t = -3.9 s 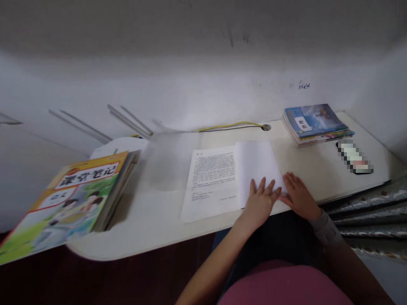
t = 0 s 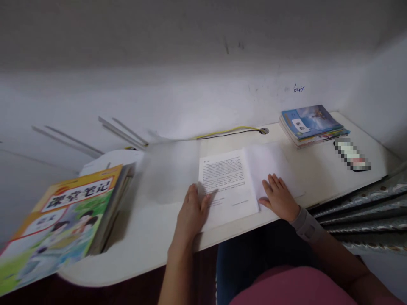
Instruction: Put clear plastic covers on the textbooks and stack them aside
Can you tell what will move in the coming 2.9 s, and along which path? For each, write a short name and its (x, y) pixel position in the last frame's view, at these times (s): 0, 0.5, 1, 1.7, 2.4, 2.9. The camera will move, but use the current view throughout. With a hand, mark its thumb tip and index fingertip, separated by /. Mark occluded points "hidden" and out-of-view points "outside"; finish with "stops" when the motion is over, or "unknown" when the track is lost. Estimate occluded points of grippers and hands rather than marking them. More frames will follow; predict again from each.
left hand: (208, 195)/(195, 184) (209, 197)/(198, 187) (208, 197)/(200, 188) (201, 198)/(200, 191) (199, 201)/(201, 196) (263, 176)/(269, 176)
right hand: (259, 200)/(263, 182) (261, 199)/(265, 180) (265, 198)/(268, 179) (255, 207)/(251, 190) (252, 214)/(251, 192) (264, 197)/(273, 172)

